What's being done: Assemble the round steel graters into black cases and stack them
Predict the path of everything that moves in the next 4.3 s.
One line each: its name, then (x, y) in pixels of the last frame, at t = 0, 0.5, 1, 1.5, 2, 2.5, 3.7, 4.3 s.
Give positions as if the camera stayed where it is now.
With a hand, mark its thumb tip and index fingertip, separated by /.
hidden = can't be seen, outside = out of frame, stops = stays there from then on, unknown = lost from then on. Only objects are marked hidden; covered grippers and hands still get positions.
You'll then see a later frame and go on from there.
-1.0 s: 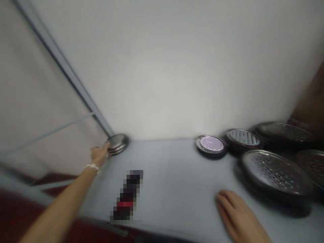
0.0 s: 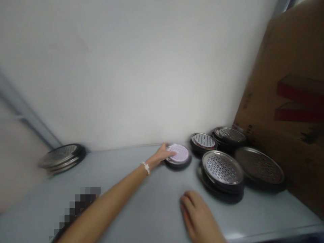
lilac perforated disc: (178, 153) (155, 176) (126, 188) (131, 182) (144, 186) (165, 198) (165, 193) (166, 187)
perforated steel grater lid: (177, 154) (157, 181) (126, 194) (123, 190) stops
plain round steel tray: hidden (171, 169) (169, 178) (168, 192) (168, 194) (168, 196) (169, 194) (168, 192)
round black case: (180, 160) (175, 178) (173, 187) (167, 200) (165, 202) stops
left hand: (175, 149)/(172, 145) (152, 174)/(149, 167) (122, 187)/(120, 178) (137, 192)/(135, 169) (150, 205)/(150, 172) (170, 224)/(171, 190) (161, 202)/(163, 170) (159, 194)/(159, 167)
right hand: (186, 209)/(178, 200) (180, 209)/(175, 190) (181, 204)/(181, 191) (188, 200)/(185, 200) (184, 186)/(180, 183) (185, 188)/(178, 183) (184, 183)/(181, 177) (183, 182)/(183, 175)

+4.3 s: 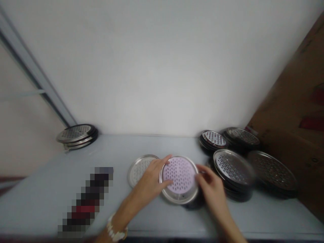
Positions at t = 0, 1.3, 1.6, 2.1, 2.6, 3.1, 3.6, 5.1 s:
lilac perforated disc: (179, 175) (184, 181) (184, 178) (185, 180) (185, 181) (182, 179) hidden hidden
perforated steel grater lid: (145, 172) (145, 172) (145, 172) (146, 171) (142, 159) (136, 159) (182, 170) (173, 181)
plain round steel tray: (179, 180) (184, 184) (185, 180) (184, 181) (185, 182) (182, 180) (183, 178) (173, 184)
left hand: (170, 181)/(172, 156) (176, 188)/(177, 163) (172, 171)/(169, 157) (139, 184)/(141, 181) (137, 173)/(137, 176) (127, 166)/(124, 166) (168, 166)/(169, 165) (165, 171)/(166, 163)
right hand: (196, 173)/(194, 167) (202, 169)/(201, 164) (204, 169)/(201, 164) (200, 170)/(196, 168) (200, 171)/(196, 168) (197, 171)/(194, 168) (201, 168)/(198, 164) (192, 175)/(188, 171)

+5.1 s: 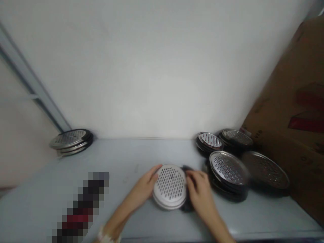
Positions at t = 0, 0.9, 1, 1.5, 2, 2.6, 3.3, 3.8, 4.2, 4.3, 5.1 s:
perforated steel grater lid: (170, 185) (175, 188) (174, 188) (172, 194) (174, 217) hidden hidden hidden hidden hidden hidden
plain round steel tray: (170, 188) (175, 190) (173, 190) (171, 196) (173, 220) hidden hidden hidden hidden hidden hidden
round black case: (184, 190) (178, 189) (177, 190) (175, 196) (181, 220) (169, 182) stops
small metal ring clip: hidden hidden hidden hidden hidden hidden (164, 205) (184, 177) (175, 183) (173, 185) (176, 188)
left hand: (162, 175)/(163, 167) (165, 176)/(167, 168) (152, 170)/(154, 164) (133, 170)/(139, 170) (132, 172)/(138, 170) (151, 194)/(150, 193) (170, 196)/(164, 200) (123, 180)/(125, 179) (155, 177)/(156, 179) (172, 184)/(171, 190) (175, 187)/(179, 191)
right hand: (189, 178)/(185, 174) (184, 182)/(182, 170) (181, 182)/(181, 171) (177, 240)/(176, 187) (185, 242)/(183, 211) (160, 163)/(171, 166) (164, 204)/(162, 206) (185, 178)/(185, 179) (176, 184)/(179, 186) (174, 186)/(179, 188) (176, 194)/(171, 203)

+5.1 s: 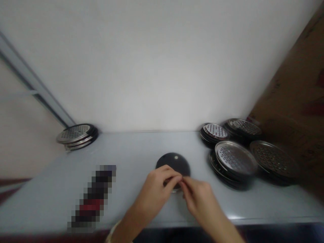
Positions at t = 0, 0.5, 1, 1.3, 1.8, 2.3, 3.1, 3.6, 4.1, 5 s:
small metal ring clip: (181, 178) (182, 177) (182, 177) (182, 176) (182, 176) (182, 176) (178, 182) (166, 182) (165, 184) (170, 185)
left hand: (180, 177)/(185, 181) (184, 179)/(180, 181) (187, 177)/(176, 176) (185, 173)/(173, 175) (185, 172)/(171, 175) (185, 175)/(171, 177) (177, 180)/(178, 181) (163, 181)/(166, 185) (163, 183)/(166, 190) (168, 185)/(169, 189)
right hand: (181, 183)/(177, 192) (184, 183)/(181, 192) (185, 184)/(181, 192) (186, 183)/(181, 190) (186, 183)/(182, 192) (186, 183)/(182, 192) (173, 189)/(173, 188) (172, 186)/(166, 187) (171, 189)/(164, 189) (175, 189)/(169, 193)

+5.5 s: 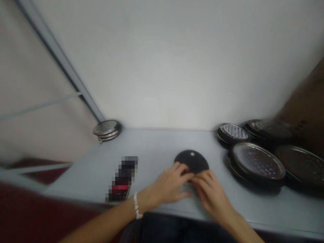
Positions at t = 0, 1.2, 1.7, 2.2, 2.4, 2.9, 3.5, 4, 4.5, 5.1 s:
round black case: (191, 167) hidden (132, 133) stops
pale silvery perforated disc: (259, 161) (259, 161) (259, 161) (259, 161) (259, 161) (258, 154) (232, 139) (187, 154) (170, 155) (162, 156)
perforated steel grater lid: (260, 161) (260, 161) (260, 161) (260, 161) (260, 161) (259, 155) (231, 142) (188, 155) (170, 156) (162, 155)
plain round steel tray: hidden hidden hidden hidden hidden hidden (231, 148) (190, 158) (192, 159) (197, 161)
round black case: hidden hidden hidden (256, 169) (256, 169) (257, 166) (236, 152) (194, 158) (196, 159) (201, 162)
right hand: (196, 184)/(188, 181) (207, 183)/(200, 177) (204, 182)/(197, 180) (203, 183)/(200, 184) (204, 181)/(201, 183) (204, 181)/(201, 182) (204, 180)/(200, 182) (204, 180)/(199, 164) (201, 178)/(200, 167) (205, 175)/(207, 170)

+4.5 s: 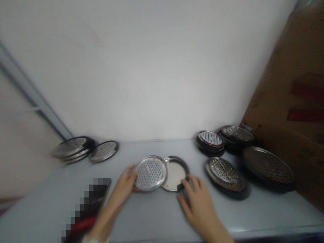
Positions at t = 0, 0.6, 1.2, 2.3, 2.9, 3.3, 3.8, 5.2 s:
pale silvery perforated disc: (150, 173) (139, 176) (139, 176) (164, 196) (168, 204) (168, 205) (167, 203) (168, 207)
perforated steel grater lid: (150, 173) (139, 175) (139, 175) (139, 175) (139, 175) (139, 175) (139, 175) (138, 169)
plain round steel tray: (173, 174) (177, 176) (169, 209) (170, 207) (169, 206) (169, 206) (168, 207) (167, 209)
round black case: (176, 174) (181, 176) (184, 175) (182, 163) stops
left hand: (137, 172)/(138, 167) (157, 187)/(162, 179) (155, 222)/(152, 215) (161, 217)/(169, 190) (165, 225)/(173, 201) (165, 237)/(173, 204) (163, 226)/(171, 202) (125, 169)/(124, 170)
right hand: (182, 195)/(181, 182) (186, 190)/(187, 185) (188, 185)/(195, 172) (192, 184)/(188, 186) (184, 193)/(182, 190) (188, 192)/(182, 190) (185, 194)/(182, 191) (185, 193)/(182, 192)

